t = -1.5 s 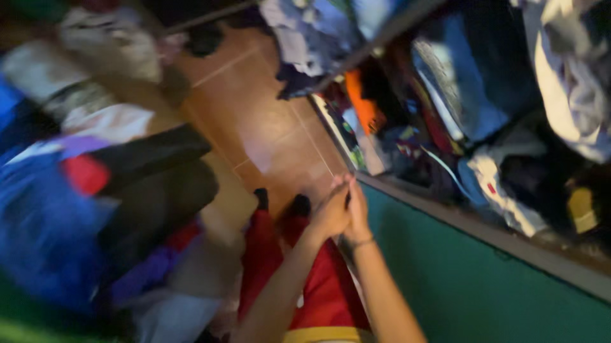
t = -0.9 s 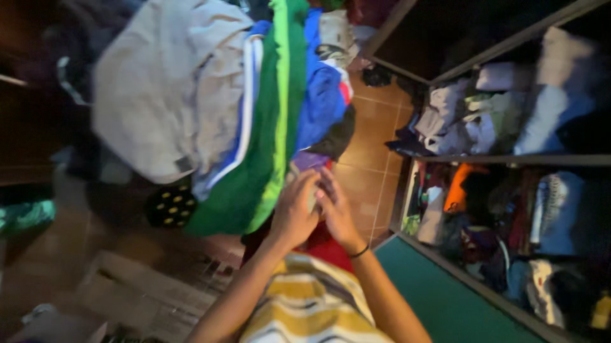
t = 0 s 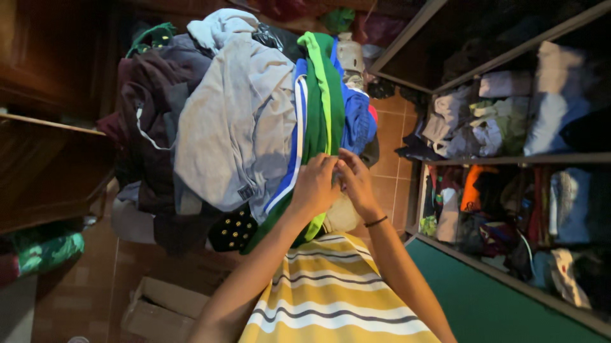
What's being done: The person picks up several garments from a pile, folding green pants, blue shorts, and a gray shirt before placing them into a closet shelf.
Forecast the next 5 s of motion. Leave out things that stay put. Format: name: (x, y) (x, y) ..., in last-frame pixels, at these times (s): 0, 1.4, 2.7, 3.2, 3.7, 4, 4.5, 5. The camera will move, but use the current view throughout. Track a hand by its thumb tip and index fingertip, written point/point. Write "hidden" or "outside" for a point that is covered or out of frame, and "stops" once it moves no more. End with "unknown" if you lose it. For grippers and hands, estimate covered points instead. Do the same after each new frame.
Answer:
green pants with lime stripes: (319, 119) (319, 145) (342, 186) (382, 184) (410, 195) (445, 197) (551, 207) (510, 248)
left hand: (338, 180)/(337, 161) (302, 232)/(281, 207) (319, 235)/(304, 191) (358, 243)/(367, 209) (398, 233)/(406, 199) (459, 264)/(454, 199) (595, 304)/outside (486, 230)/(503, 217)
right hand: (341, 163)/(339, 152) (315, 188)/(331, 172) (369, 205)/(360, 186) (430, 187)/(423, 171) (383, 293)/(431, 241) (416, 266)/(460, 234) (585, 279)/(594, 263) (528, 271)/(547, 248)

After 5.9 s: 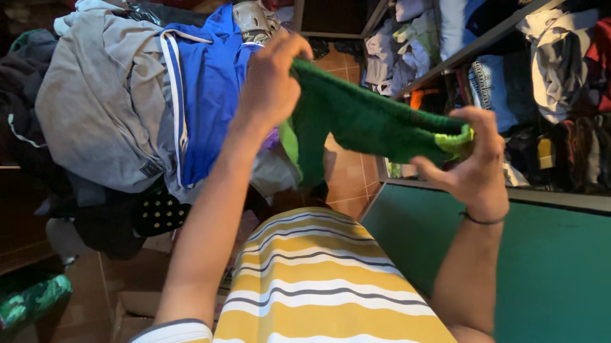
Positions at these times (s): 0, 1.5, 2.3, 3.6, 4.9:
green pants with lime stripes: (358, 119) (447, 86) (389, 66) (382, 130) (416, 115)
left hand: (294, 65)/(307, 56) (370, 103)/(362, 58) (336, 52)/(328, 32) (382, 97)/(383, 91) (387, 118)/(390, 73)
right hand: (428, 159)/(459, 126) (543, 101)/(537, 106) (442, 45)/(447, 33) (408, 138)/(410, 102) (442, 126)/(465, 103)

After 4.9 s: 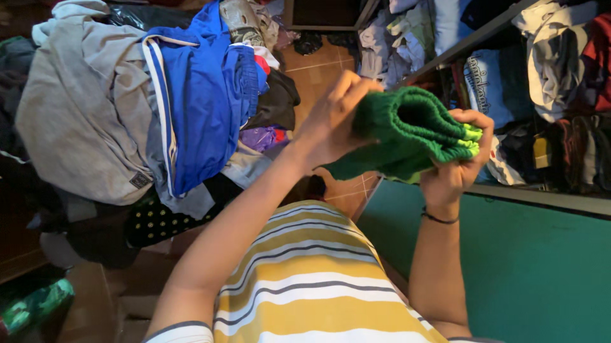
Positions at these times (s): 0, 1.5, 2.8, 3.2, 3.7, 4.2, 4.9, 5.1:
green pants with lime stripes: (409, 133) (405, 162) (380, 167) (349, 191) outside outside (116, 129) (129, 127)
left hand: (378, 136)/(380, 91) (353, 165)/(370, 137) (334, 196)/(328, 158) (315, 234)/(302, 218) outside outside (118, 150)/(67, 131) (135, 159)/(96, 138)
right hand: (435, 144)/(459, 120) (406, 156)/(448, 134) (398, 161)/(402, 133) (369, 189)/(363, 155) (308, 306)/(299, 283) (264, 299)/(249, 261) (154, 114)/(158, 70) (159, 120)/(155, 76)

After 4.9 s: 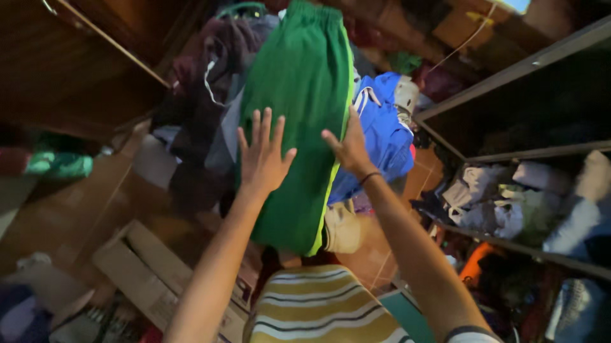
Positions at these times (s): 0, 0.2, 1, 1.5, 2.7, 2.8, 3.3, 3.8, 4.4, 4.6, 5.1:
green pants with lime stripes: (298, 129) (301, 130) (298, 149) (294, 181) (289, 204) (289, 203) (287, 225) (288, 233) (286, 246) (284, 241) (270, 233)
left hand: (294, 150)/(280, 114) (287, 156)/(279, 124) (261, 249)/(248, 233) (266, 280)/(270, 258) (271, 321)/(276, 303) (270, 314)/(274, 298) (278, 327)/(279, 294) (257, 303)/(243, 278) outside/(274, 321) outside/(275, 332) outside/(265, 331)
right hand: (325, 135)/(352, 108) (320, 139)/(349, 111) (304, 235)/(318, 224) (314, 246)/(315, 236) (301, 323)/(296, 296) (294, 334)/(290, 307) (308, 312)/(311, 279) (316, 323)/(310, 299) outside/(328, 309) outside/(359, 303) outside/(349, 293)

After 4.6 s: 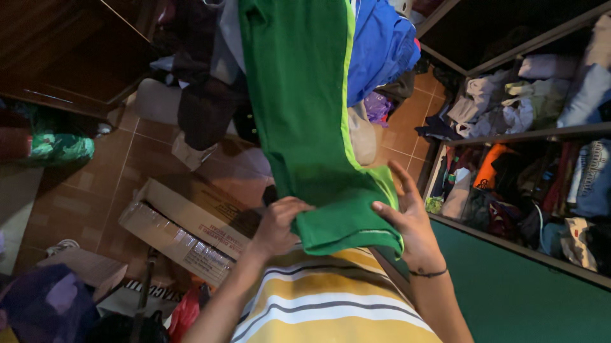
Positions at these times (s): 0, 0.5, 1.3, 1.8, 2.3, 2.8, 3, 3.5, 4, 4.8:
green pants with lime stripes: (305, 119) (292, 100) (300, 14) outside outside outside outside (297, 4) outside outside
left hand: (317, 233)/(313, 210) (304, 220)/(304, 195) (308, 94)/(313, 102) outside outside (291, 68)/(286, 33) (285, 73)/(249, 42) (281, 81)/(272, 80) (276, 73)/(267, 57) (260, 43)/(276, 18)
right hand: (375, 208)/(390, 168) (345, 213)/(381, 145) (364, 144)/(368, 99) outside outside (312, 78)/(328, 37) (326, 88)/(357, 64) (339, 77)/(340, 81) (325, 81)/(361, 47) (331, 86)/(320, 57)

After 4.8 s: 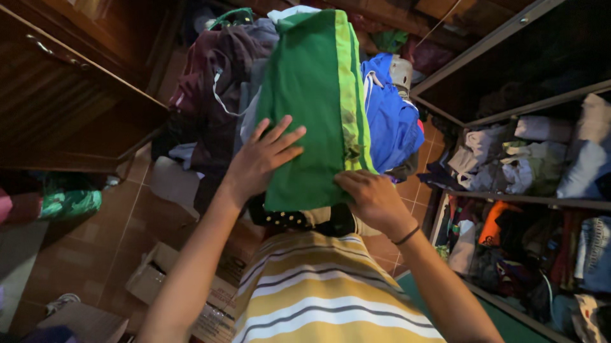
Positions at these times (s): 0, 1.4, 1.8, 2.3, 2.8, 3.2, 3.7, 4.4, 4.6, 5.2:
green pants with lime stripes: (313, 112) (320, 136) (321, 132) (321, 137) (323, 135) (324, 153) (315, 138) (315, 159) (326, 170) (410, 249)
left hand: (280, 160)/(297, 142) (285, 171)/(285, 171) (315, 178)/(314, 149) (303, 195)/(300, 151) (291, 185)/(295, 155) (293, 163)/(293, 145) (278, 108)/(272, 110) (316, 177)/(302, 167) (324, 188)/(308, 161) (419, 247)/(416, 207)
right hand: (349, 203)/(339, 177) (312, 169)/(325, 161) (314, 164)/(318, 153) (310, 201)/(315, 156) (332, 189)/(319, 163) (344, 169)/(334, 146) (315, 147)/(318, 96) (330, 151)/(337, 140) (349, 176)/(351, 160) (410, 277)/(409, 256)

